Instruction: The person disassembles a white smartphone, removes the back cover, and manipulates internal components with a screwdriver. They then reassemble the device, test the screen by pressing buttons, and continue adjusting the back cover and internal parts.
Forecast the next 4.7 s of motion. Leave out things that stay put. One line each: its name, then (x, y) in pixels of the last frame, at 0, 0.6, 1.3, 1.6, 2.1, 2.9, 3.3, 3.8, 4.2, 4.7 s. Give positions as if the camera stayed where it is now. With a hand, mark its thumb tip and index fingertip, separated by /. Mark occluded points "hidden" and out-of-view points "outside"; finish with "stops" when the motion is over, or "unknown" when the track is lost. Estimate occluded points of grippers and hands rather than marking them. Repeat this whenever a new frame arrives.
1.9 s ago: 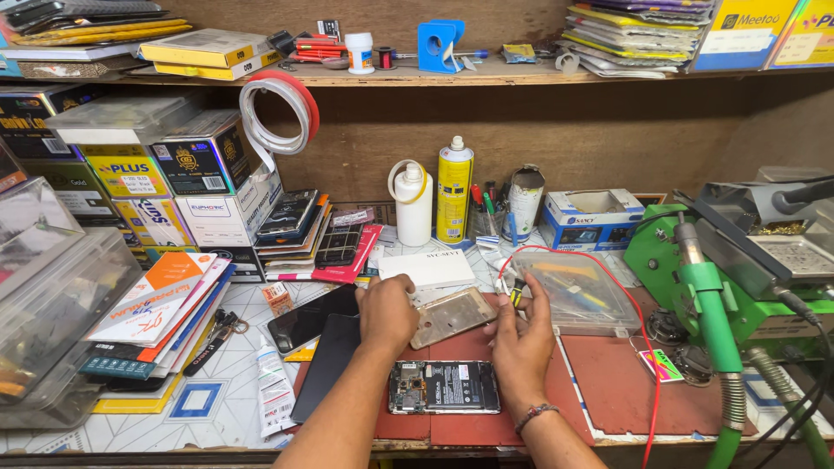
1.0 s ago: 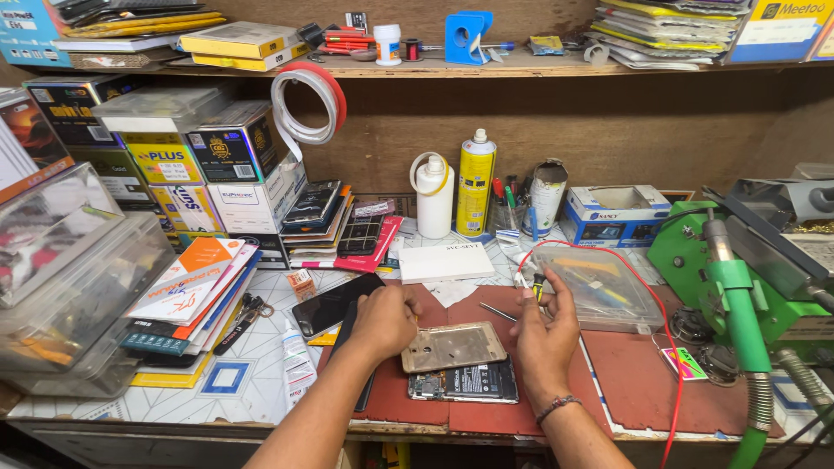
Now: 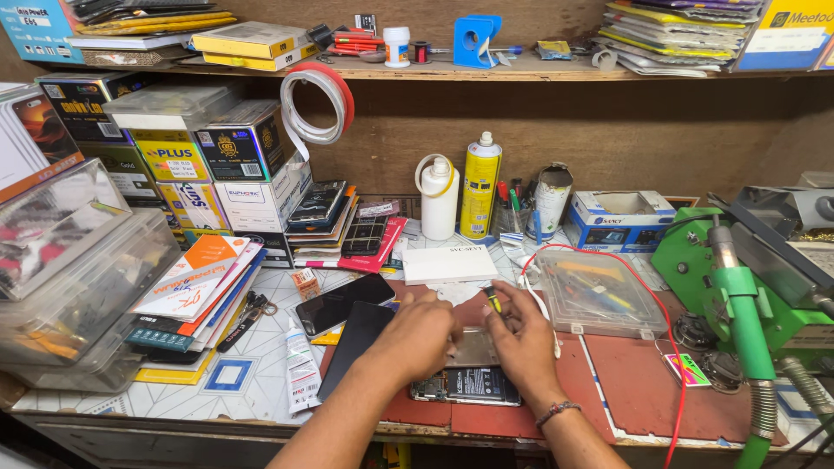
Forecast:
black and yellow screwdriver: (495, 304) (489, 310) (472, 324) (476, 325) (466, 333) (467, 346) (465, 346) (464, 340) (467, 322) (462, 323)
left hand: (444, 351)/(454, 345) (440, 361)/(454, 356) (439, 353)/(450, 343) (440, 352)/(455, 327) (445, 351)/(443, 333) (443, 338)/(441, 332) (443, 334)/(443, 325) (423, 333)/(428, 328) (430, 339)/(434, 331) (423, 339)/(435, 333)
right hand: (486, 310)/(493, 281) (481, 316)/(487, 287) (473, 335)/(472, 317) (474, 333)/(474, 320) (471, 343)/(460, 326) (479, 349)/(459, 335) (464, 347)/(463, 332) (464, 353)/(464, 334) (463, 341)/(460, 319) (459, 341)/(453, 325)

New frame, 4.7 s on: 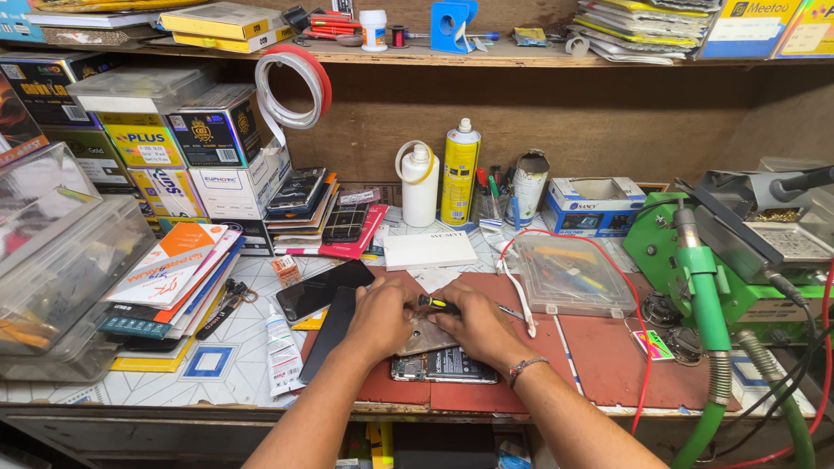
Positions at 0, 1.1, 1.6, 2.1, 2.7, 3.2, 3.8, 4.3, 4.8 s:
black and yellow screwdriver: (438, 304) (433, 307) (432, 305) (428, 307) (418, 304) (418, 303) (422, 291) (425, 286) (427, 282)
right hand: (434, 321)/(429, 305) (434, 320)/(431, 304) (432, 320)/(429, 306) (435, 320)/(434, 303) (426, 316)/(431, 304) (426, 317)/(431, 301) (420, 310)/(426, 301) stops

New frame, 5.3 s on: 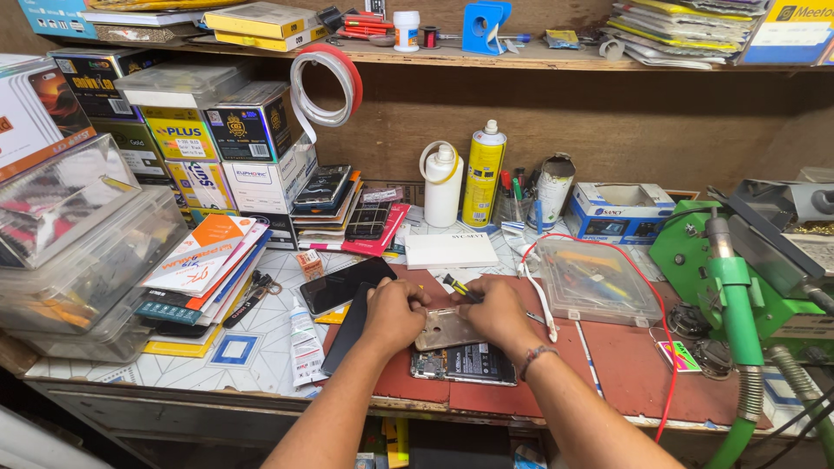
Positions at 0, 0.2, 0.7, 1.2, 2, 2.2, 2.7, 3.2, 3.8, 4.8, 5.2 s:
white smartphone: (463, 362) (463, 362) (463, 362) (463, 362) (463, 358) (463, 357) (466, 359) (466, 346) (467, 319) (460, 307) (460, 305)
gold phone back cover: (455, 327) (456, 325) (458, 324) (451, 312) (456, 309) (456, 311) (457, 308) (459, 309) (461, 301) hidden hidden
black and yellow screwdriver: (460, 288) (479, 291) (497, 308) (493, 296) (498, 337) (494, 339) (485, 339) (495, 339) (509, 312) (507, 282) (509, 283)
left hand: (416, 305)/(425, 304) (423, 310)/(425, 302) (422, 360)/(426, 298) (408, 325)/(417, 284) (421, 383)/(433, 332) (428, 391)/(435, 334) (422, 369)/(427, 352) (423, 367)/(440, 337) (437, 332)/(434, 319) (427, 300)/(421, 276) (397, 277)/(405, 265)
right hand: (460, 310)/(458, 297) (476, 309)/(479, 294) (484, 338)/(493, 312) (477, 329)/(491, 298) (490, 392)/(494, 331) (489, 394)/(485, 333) (495, 388)/(489, 334) (498, 371)/(503, 339) (496, 335)/(499, 311) (487, 303)/(491, 288) (487, 301)/(494, 295)

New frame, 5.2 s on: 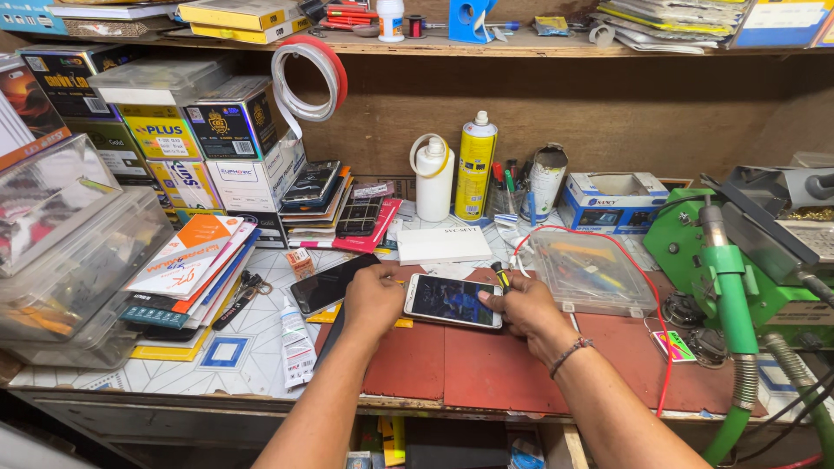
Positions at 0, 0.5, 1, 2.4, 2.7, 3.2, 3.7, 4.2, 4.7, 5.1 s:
white smartphone: (453, 301) (454, 304) (460, 315) stops
black and yellow screwdriver: (503, 278) (502, 277) (504, 282) (508, 284) (513, 284) (536, 274) (512, 287) (512, 285) (499, 297) (495, 291)
left hand: (389, 275)/(397, 262) (397, 285)/(399, 275) (401, 301)/(401, 291) (431, 348)/(432, 298) (430, 347)/(431, 299) (434, 348)/(434, 302) (431, 349)/(432, 302) (433, 345)/(433, 298) (433, 347)/(432, 294) (435, 349)/(431, 285)
right hand: (481, 296)/(489, 291) (480, 293)/(487, 290) (486, 304)/(495, 304) (495, 299)/(507, 303) (499, 300)/(508, 304) (508, 301)/(514, 300) (497, 315)/(515, 317) (493, 317)/(507, 312) (482, 339)/(495, 296) (475, 328)/(489, 290)

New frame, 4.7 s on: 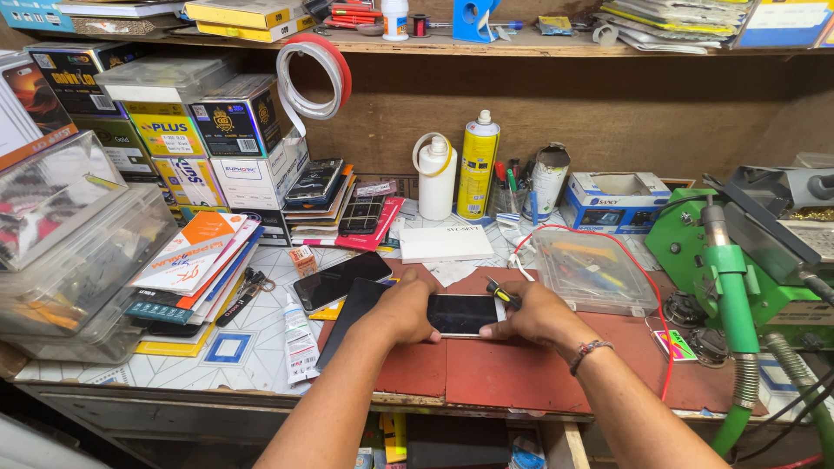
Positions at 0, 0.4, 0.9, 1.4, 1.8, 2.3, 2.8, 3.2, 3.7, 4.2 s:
white smartphone: (459, 315) (460, 315) (460, 314) (449, 307) (435, 307) (437, 310) (437, 313) (441, 313) stops
black and yellow screwdriver: (502, 294) (498, 289) (518, 297) (511, 312) (476, 340) (469, 360) (489, 346) (496, 338) (507, 331) (507, 305)
left hand: (435, 343)/(435, 292) (438, 346)/(434, 283) (439, 314)/(434, 290) (423, 291)/(418, 269) (412, 290)/(408, 262) (415, 281)/(414, 252) (430, 280)/(422, 254) (429, 285)/(422, 258) (443, 305)/(425, 257) (449, 305)/(425, 258)
right hand: (484, 336)/(498, 294) (477, 325)/(492, 288) (476, 324)/(491, 308) (472, 325)/(478, 320) (452, 347)/(455, 314) (463, 371)/(452, 314) (459, 348)/(455, 322) (464, 339)/(457, 316) (482, 322)/(465, 312) (492, 292)/(474, 291)

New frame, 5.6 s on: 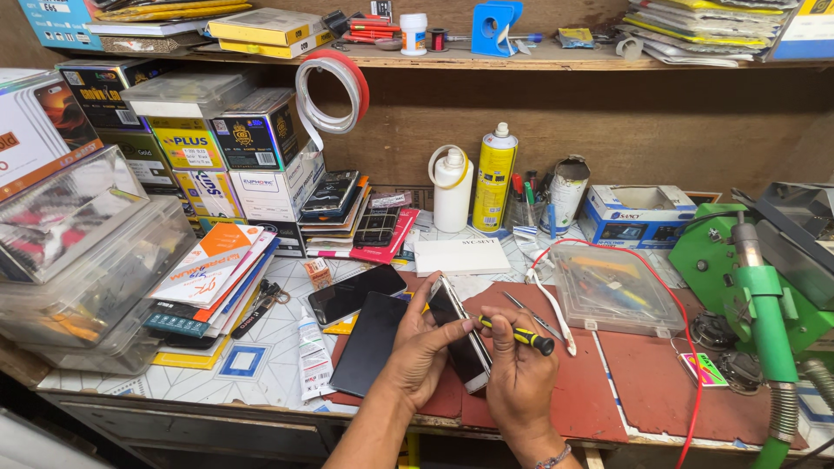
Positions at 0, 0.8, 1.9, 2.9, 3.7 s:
black and yellow screwdriver: (516, 335) (529, 333) (538, 327) (546, 343) (515, 343)
left hand: (468, 326)/(439, 275) (464, 324)/(440, 278) (480, 314)/(449, 275) (487, 327)/(460, 282) (488, 327)/(460, 282)
right hand: (497, 318)/(485, 312) (519, 318)/(496, 311) (524, 308)/(509, 295) (525, 322)/(517, 319) (498, 326)/(501, 314)

